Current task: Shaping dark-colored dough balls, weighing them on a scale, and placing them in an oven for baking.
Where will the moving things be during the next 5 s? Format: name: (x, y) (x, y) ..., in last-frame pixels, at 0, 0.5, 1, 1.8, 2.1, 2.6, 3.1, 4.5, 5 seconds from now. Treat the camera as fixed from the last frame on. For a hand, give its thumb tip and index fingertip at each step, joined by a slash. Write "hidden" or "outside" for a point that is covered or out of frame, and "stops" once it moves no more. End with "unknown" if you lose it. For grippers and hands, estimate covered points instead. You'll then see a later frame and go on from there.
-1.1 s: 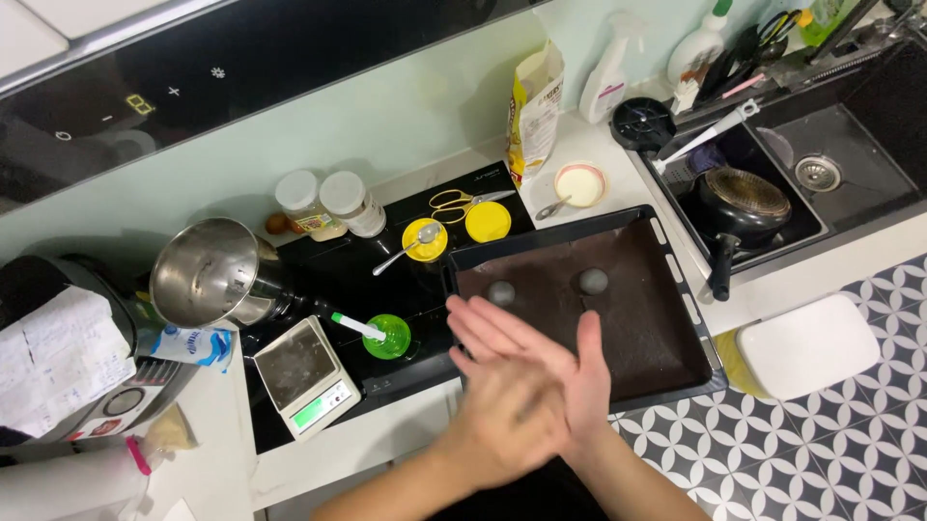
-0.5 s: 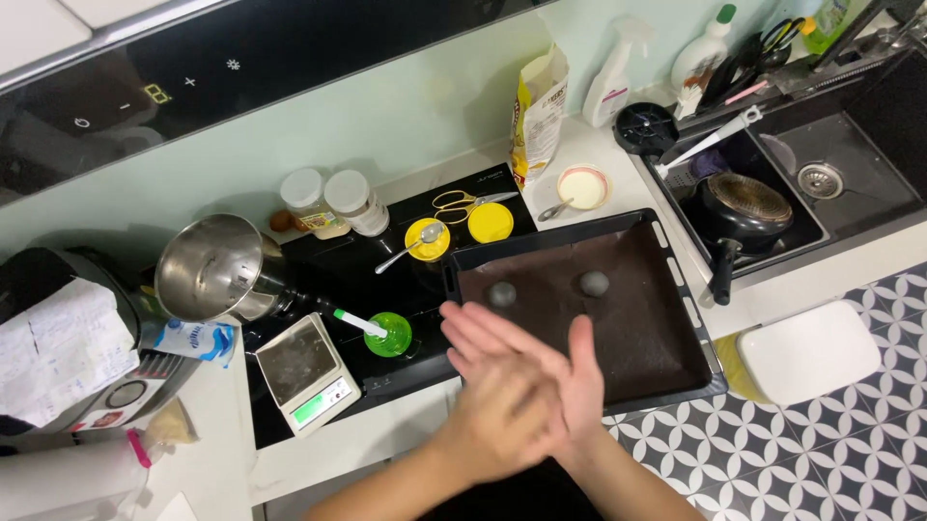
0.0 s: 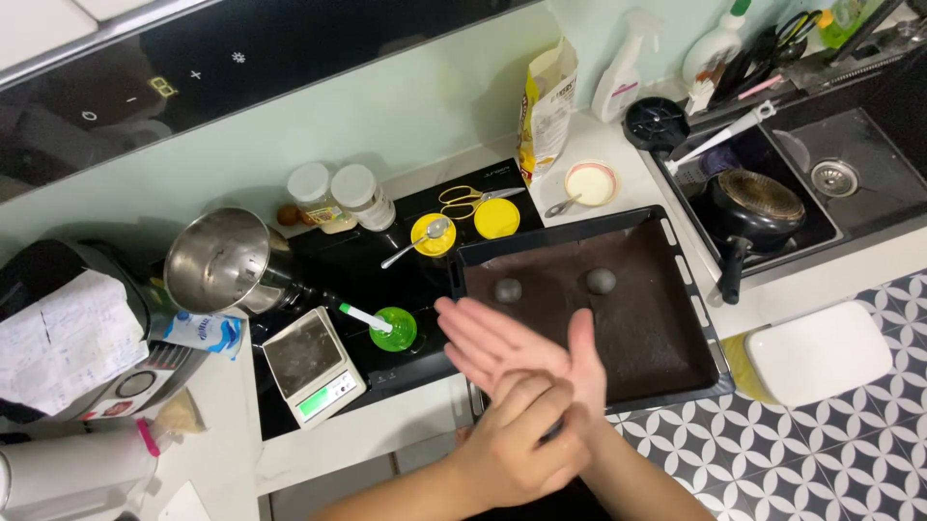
dark gray dough ball: (547, 427) (535, 404) (524, 383) hidden hidden (546, 413) (523, 374) hidden (554, 426)
left hand: (572, 427)/(566, 400) (567, 405)/(559, 384) (567, 405)/(560, 380) (564, 413)/(556, 389) (565, 418)/(555, 392) (572, 417)/(562, 395) (577, 427)/(568, 405) (567, 410)/(558, 386) (576, 437)/(569, 407)
right hand: (593, 304)/(461, 306) (572, 312)/(447, 318) (585, 308)/(464, 306) (586, 307)/(462, 307) (584, 305)/(462, 307) (582, 309)/(455, 311) (576, 308)/(453, 316) (590, 306)/(467, 307) (588, 308)/(462, 313)

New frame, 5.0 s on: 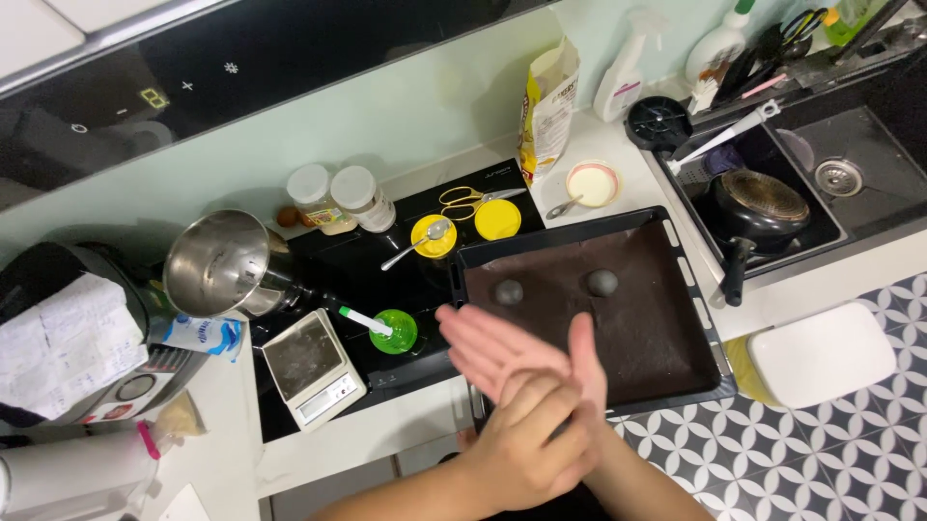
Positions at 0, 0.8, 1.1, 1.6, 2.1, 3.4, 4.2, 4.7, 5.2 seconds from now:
dark gray dough ball: (556, 426) hidden hidden (529, 388) (549, 418) (523, 379) (540, 373) (582, 388) (629, 356)
left hand: (578, 437)/(572, 407) (574, 406)/(565, 379) (576, 412)/(568, 382) (570, 411)/(564, 381) (572, 430)/(564, 409) (567, 404)/(557, 378) (562, 389)/(542, 341) (600, 415)/(594, 356) (640, 369)/(640, 347)
right hand: (593, 307)/(465, 310) (589, 307)/(464, 308) (585, 309)/(460, 312) (586, 309)/(467, 310) (584, 312)/(464, 315) (580, 304)/(460, 307) (578, 297)/(474, 301) (619, 320)/(529, 322) (706, 364)/(647, 360)

